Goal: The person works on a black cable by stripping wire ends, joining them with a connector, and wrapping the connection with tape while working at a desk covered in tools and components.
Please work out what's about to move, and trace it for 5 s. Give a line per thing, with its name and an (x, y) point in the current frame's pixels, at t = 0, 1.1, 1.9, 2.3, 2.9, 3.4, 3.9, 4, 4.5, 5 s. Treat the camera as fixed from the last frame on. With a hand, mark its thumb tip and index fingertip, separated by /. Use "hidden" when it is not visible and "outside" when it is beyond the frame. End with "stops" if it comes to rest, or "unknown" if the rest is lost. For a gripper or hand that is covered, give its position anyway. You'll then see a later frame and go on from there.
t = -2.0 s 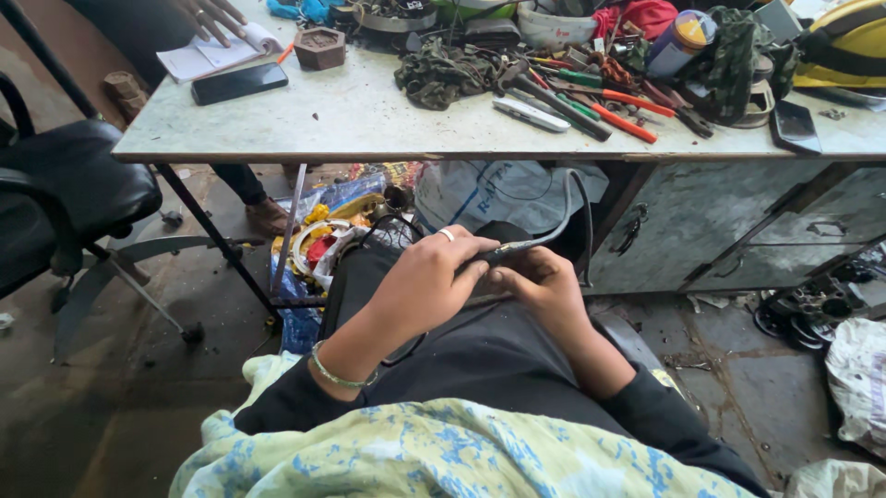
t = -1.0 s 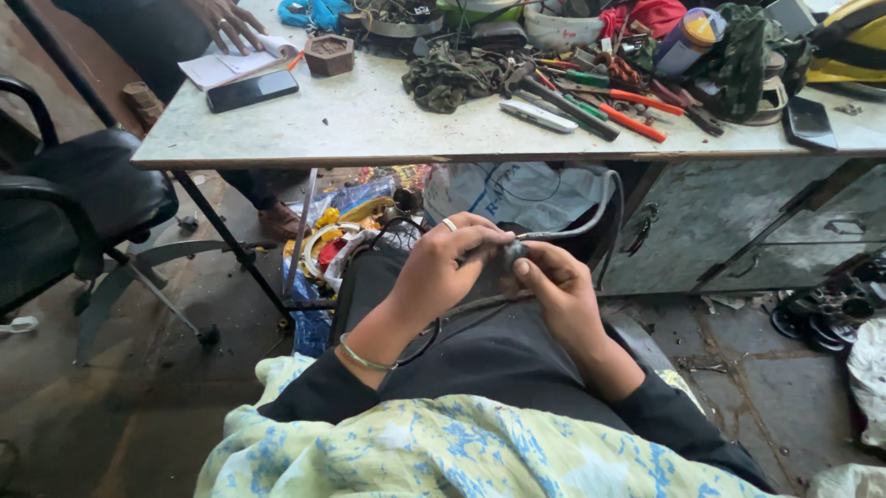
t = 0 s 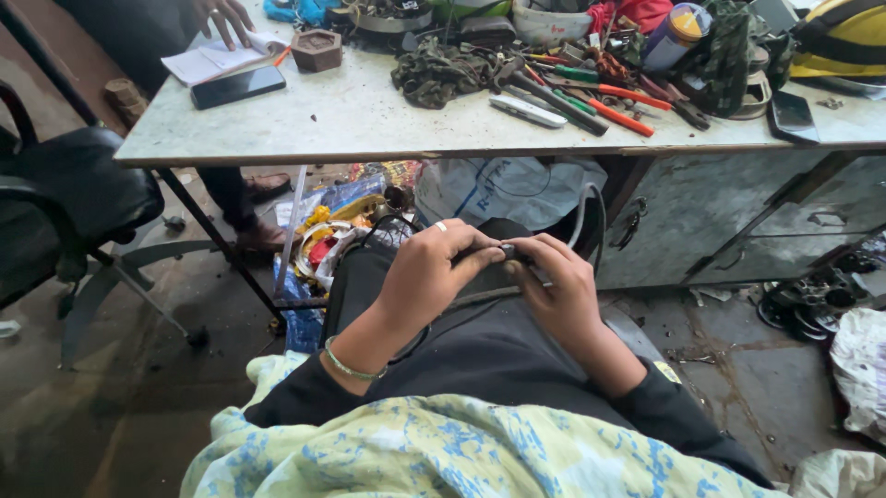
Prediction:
grey and black spliced cable: (507, 245) (455, 244) (474, 247) (469, 230) (478, 219) (475, 237) (485, 253) (482, 253) (493, 264) (472, 265)
small black tape roll: (509, 250) (435, 234) (459, 256) (457, 256) (467, 251) (470, 251) (473, 251) (473, 252) (470, 256) (467, 260)
left hand: (495, 255)/(490, 249) (424, 234)/(422, 225) (442, 242)/(439, 231) (439, 235)/(441, 223) (448, 244)/(452, 217) (472, 255)/(466, 233) (482, 273)/(473, 246) (480, 269)/(473, 246) (493, 282)/(477, 248) (466, 271)/(460, 258)
right hand: (513, 266)/(509, 242) (465, 300)/(450, 276) (457, 264)/(458, 252) (461, 261)/(455, 253) (469, 262)/(460, 265) (482, 259)/(476, 219) (504, 266)/(491, 239) (504, 262)/(493, 239) (499, 249)/(491, 230) (484, 276)/(479, 264)

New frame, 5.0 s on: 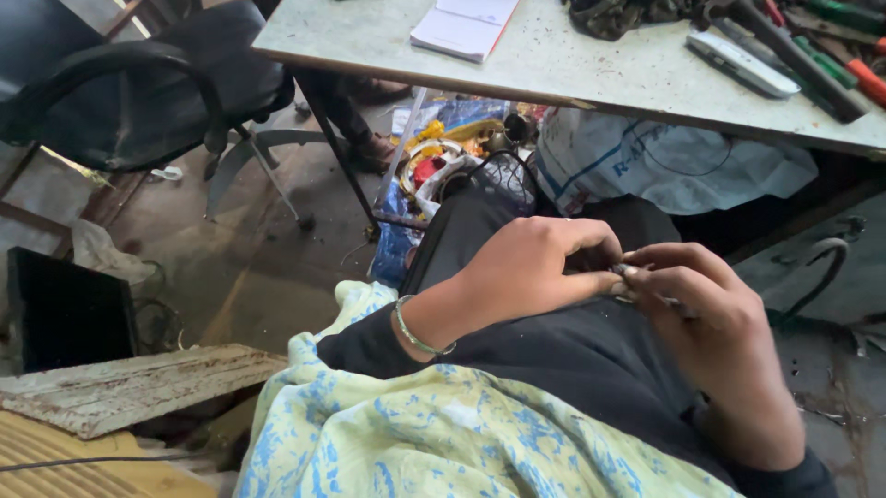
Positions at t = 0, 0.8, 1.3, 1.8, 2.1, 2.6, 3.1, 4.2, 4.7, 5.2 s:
grey and black spliced cable: (626, 277) (601, 265) (621, 262) (638, 229) (644, 252) (659, 232) (670, 260) (658, 299) (662, 284) (663, 253)
small black tape roll: (622, 268) (592, 260) (602, 256) (610, 252) (609, 257) (627, 247) (636, 265) hidden hidden (629, 268)
left hand: (618, 285)/(613, 263) (593, 282)/(597, 243) (603, 267)/(601, 248) (607, 232)/(599, 219) (584, 244)/(618, 234) (595, 237)/(634, 223) (609, 282)/(647, 252) (650, 327)/(684, 276) (648, 294)/(647, 269) (627, 269)/(628, 257)
right hand: (636, 294)/(636, 278) (611, 291)/(611, 264) (642, 268)/(635, 247) (601, 265)/(604, 239) (621, 263)/(618, 237) (635, 265)/(624, 241) (643, 282)/(654, 279) (663, 288)/(670, 276) (677, 309)/(683, 269) (637, 276)/(628, 250)

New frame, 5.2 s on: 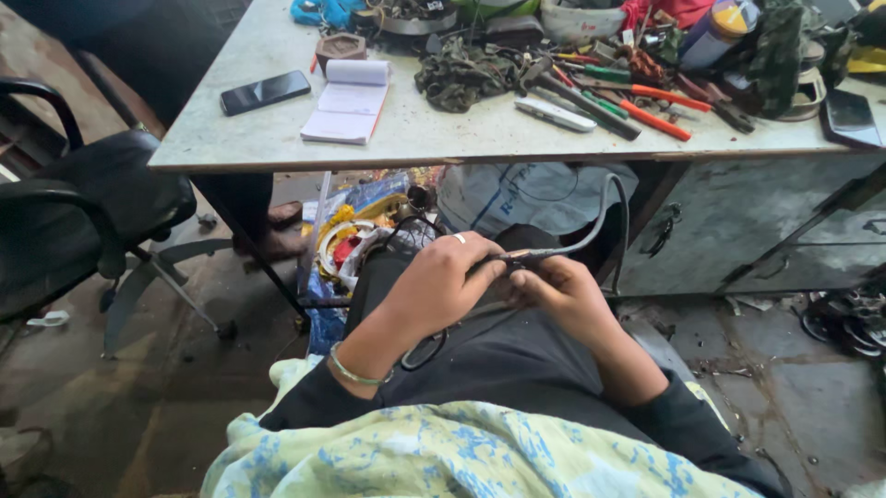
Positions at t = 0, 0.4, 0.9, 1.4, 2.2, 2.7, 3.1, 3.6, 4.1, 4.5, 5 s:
grey and black spliced cable: (526, 253) (532, 257) (536, 249) (539, 261) (523, 280) (526, 278) (518, 260) (538, 268) (527, 251) (536, 248) (532, 262)
small black tape roll: (512, 274) (514, 270) (515, 264) (525, 268) (516, 263) (513, 257) (497, 246) (520, 264) (506, 265) (511, 261) (514, 271)
left hand: (498, 268)/(498, 260) (495, 265)/(505, 253) (490, 265)/(509, 248) (506, 281)/(523, 257) (517, 279)/(517, 251) (508, 259)/(501, 249) (493, 247)/(481, 237) (507, 266)/(495, 266) (493, 260)/(500, 245) (491, 272)/(511, 248) (505, 289)/(515, 261)
right hand: (518, 278)/(508, 261) (525, 275)/(515, 263) (528, 280)/(521, 258) (537, 283)/(546, 258) (530, 283)/(530, 261) (532, 292)/(534, 262) (498, 298)/(503, 246) (511, 277)/(517, 255) (512, 283)/(512, 260) (526, 274)/(520, 259) (525, 283)/(531, 267)

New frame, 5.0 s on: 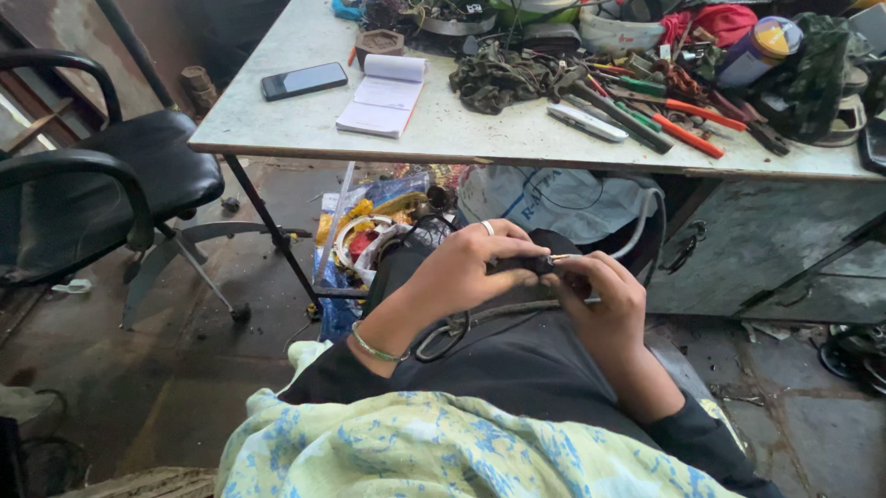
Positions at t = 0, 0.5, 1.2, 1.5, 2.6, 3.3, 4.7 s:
grey and black spliced cable: (559, 257) (553, 332) (549, 261) (521, 241) (557, 246) (555, 246) (564, 279)
small black tape roll: (540, 266) (537, 263) (533, 258) (519, 234) (548, 239) (545, 243) (531, 246)
left hand: (530, 282)/(543, 255) (569, 346)/(578, 322) (524, 273)/(532, 249) (523, 258)/(515, 217) (560, 263)/(547, 229) (555, 258)/(543, 239) (538, 258)/(526, 235)
right hand: (550, 278)/(557, 262) (717, 329)/(612, 302) (544, 281)/(540, 239) (548, 268)/(530, 232) (579, 275)/(570, 237) (570, 265)/(567, 244) (537, 286)/(546, 248)

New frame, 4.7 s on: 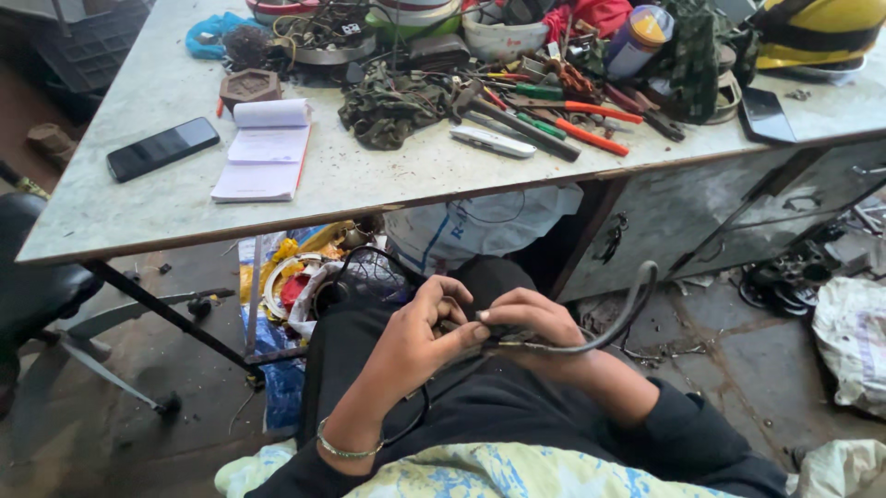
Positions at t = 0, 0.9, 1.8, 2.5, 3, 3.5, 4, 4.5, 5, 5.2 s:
grey and black spliced cable: (515, 346) (508, 291) (529, 320) (520, 314) (501, 332) (515, 326) (519, 327) (496, 315) (484, 323) (483, 326)
small black tape roll: (473, 315) (480, 315) (509, 324) (514, 303) (511, 306) (508, 309) hidden hidden hidden hidden
left hand: (483, 332)/(465, 302) (464, 304)/(473, 282) (491, 337)/(499, 307) (506, 335)/(497, 305) (500, 344)/(492, 322) (508, 340)/(500, 301) (505, 328)/(504, 310) (477, 321)/(480, 302) (466, 326)/(472, 290) (469, 328)/(476, 291)
right hand: (489, 356)/(490, 316) (498, 329)/(482, 317) (520, 337)/(522, 293) (529, 319)/(518, 287) (532, 347)/(498, 326) (528, 320)/(517, 301) (523, 351)/(518, 318) (512, 337)/(479, 317) (497, 345)/(484, 340) (493, 347)/(488, 342)

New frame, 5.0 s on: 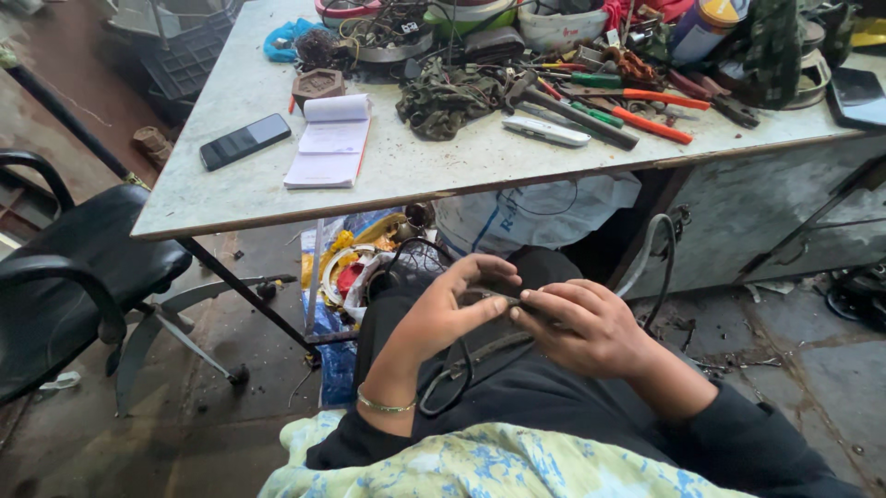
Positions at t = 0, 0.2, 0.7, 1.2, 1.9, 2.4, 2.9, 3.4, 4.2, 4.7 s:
grey and black spliced cable: (519, 302) (518, 304) (510, 304) (511, 304) (514, 308) (515, 304) (520, 310) (517, 320) (509, 311) (535, 320)
left hand: (502, 304)/(509, 270) (504, 306)/(513, 272) (477, 275)/(508, 283) (510, 318)/(518, 300) (501, 315)/(520, 284) (506, 316)/(508, 307) (503, 319)/(506, 296) (504, 326)/(513, 289) (477, 311)/(506, 290) (531, 311)/(544, 280)
right hand: (532, 323)/(518, 316) (527, 325)/(522, 318) (531, 328)/(520, 315) (534, 333)/(511, 315) (531, 334)/(510, 320) (525, 335)/(519, 314) (535, 336)/(518, 320) (521, 333)/(521, 326) (543, 338)/(520, 319) (546, 334)/(538, 307)

